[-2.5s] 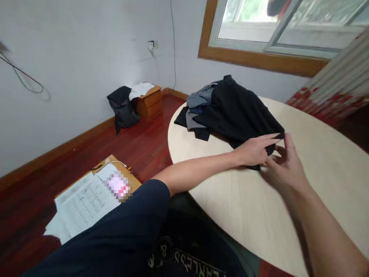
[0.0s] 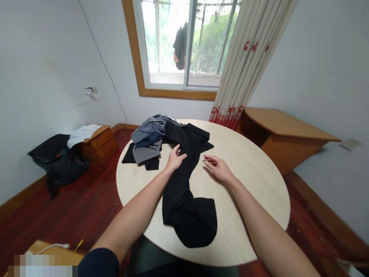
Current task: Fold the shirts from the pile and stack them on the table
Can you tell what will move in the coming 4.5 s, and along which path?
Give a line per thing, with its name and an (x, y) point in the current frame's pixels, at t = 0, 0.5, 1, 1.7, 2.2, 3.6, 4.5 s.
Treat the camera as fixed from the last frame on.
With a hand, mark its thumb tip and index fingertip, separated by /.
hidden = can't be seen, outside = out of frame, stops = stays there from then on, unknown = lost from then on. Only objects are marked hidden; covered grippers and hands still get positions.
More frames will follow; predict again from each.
black polo shirt: hidden (186, 183) (202, 180) (202, 187) (202, 190) (203, 186) (203, 149)
right hand: (202, 163)/(202, 157) (194, 165)/(195, 154) (238, 147)/(249, 140) (215, 156)/(213, 150) (213, 161)/(209, 158) (221, 162)/(216, 153) (253, 110)/(262, 103)

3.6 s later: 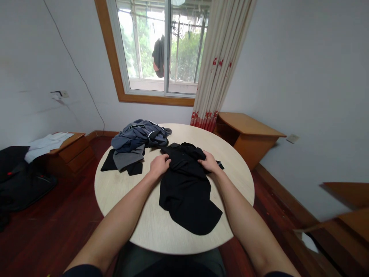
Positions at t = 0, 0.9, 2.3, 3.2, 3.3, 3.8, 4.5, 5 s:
black polo shirt: (186, 185) (185, 149) (179, 157) (181, 158) (181, 158) (183, 159) (187, 171) (190, 174)
left hand: (169, 160)/(169, 161) (145, 103)/(143, 100) (167, 169)/(162, 157) (176, 180)/(175, 175) (176, 179)/(175, 177) (177, 180)/(175, 182) (185, 180)/(186, 178) (175, 173)/(173, 163)
right hand: (200, 160)/(196, 152) (221, 114)/(227, 108) (212, 150)/(211, 151) (211, 154)/(213, 150) (210, 152)/(213, 151) (213, 156)/(213, 148) (205, 159)/(204, 151) (205, 155)/(209, 151)

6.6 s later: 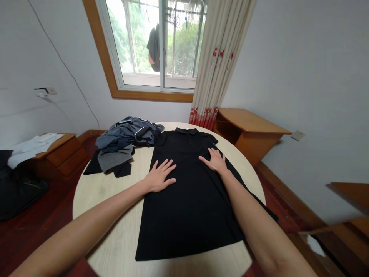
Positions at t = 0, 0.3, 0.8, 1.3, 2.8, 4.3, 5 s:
black polo shirt: (189, 186) (185, 195) (187, 205) (186, 195) (184, 180) stops
left hand: (176, 179)/(177, 166) (168, 193)/(169, 176) (163, 175)/(162, 168) (151, 150)/(151, 143) (166, 143)/(160, 139) (171, 143)/(167, 138) (177, 141)/(173, 137)
right hand: (200, 156)/(209, 148) (200, 166)/(209, 153) (215, 151)/(220, 152) (214, 143)/(215, 145) (199, 142)/(203, 138) (196, 143)/(201, 140) (187, 140)/(189, 137)

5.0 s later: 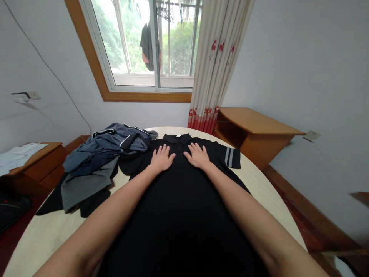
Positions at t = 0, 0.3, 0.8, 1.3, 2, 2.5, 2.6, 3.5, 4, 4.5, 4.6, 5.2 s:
left hand: (173, 154)/(168, 147) (175, 169)/(170, 159) (167, 184)/(161, 171) (182, 206)/(179, 185) (156, 157)/(151, 150) (147, 153)/(143, 149) (148, 155)/(143, 149) (176, 159)/(171, 152) (166, 162)/(162, 153) (169, 165)/(164, 156) (171, 162)/(169, 154) (163, 156)/(159, 149)
right hand: (185, 152)/(188, 146) (184, 161)/(189, 154) (198, 162)/(199, 156) (188, 175)/(189, 165) (204, 153)/(209, 148) (216, 152)/(228, 149) (217, 152)/(228, 150) (190, 156)/(194, 150) (202, 164)/(204, 157) (201, 167)/(204, 159) (194, 163)/(196, 154) (208, 152)/(215, 147)

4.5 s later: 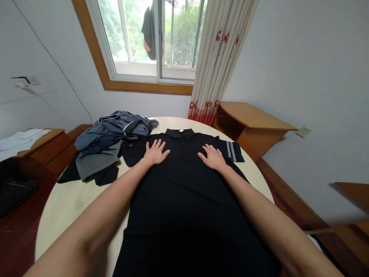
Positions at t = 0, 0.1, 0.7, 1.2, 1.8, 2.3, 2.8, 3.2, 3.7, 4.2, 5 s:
black polo shirt: (184, 194) (184, 194) (184, 194) (181, 195) (185, 195) (184, 194) (183, 186) (181, 184) (180, 180) (183, 185) (183, 185)
left hand: (169, 150)/(165, 143) (172, 148)/(170, 142) (164, 142)/(160, 137) (138, 148)/(134, 146) (157, 131)/(155, 131) (163, 154)/(160, 147) (161, 139)/(159, 135) (155, 133)/(156, 131) (154, 132)/(156, 130) (165, 142)/(160, 137) (170, 143)/(165, 137)
right hand: (198, 153)/(201, 146) (192, 149)/(195, 142) (205, 141)/(212, 138) (190, 149)/(193, 144) (192, 151)/(195, 145) (192, 151)/(195, 146) (193, 148)/(196, 143) (193, 145)/(197, 140) unknown

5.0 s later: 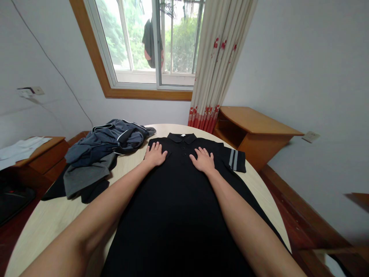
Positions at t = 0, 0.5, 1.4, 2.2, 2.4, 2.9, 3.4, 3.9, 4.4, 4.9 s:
left hand: (166, 152)/(162, 146) (168, 152)/(162, 146) (171, 156)/(167, 149) (170, 155)/(167, 149) (171, 154)/(167, 148) (157, 153)/(157, 147) (158, 151)/(158, 147) (160, 152)/(161, 146) (165, 150)/(160, 143) (160, 144)/(154, 139)

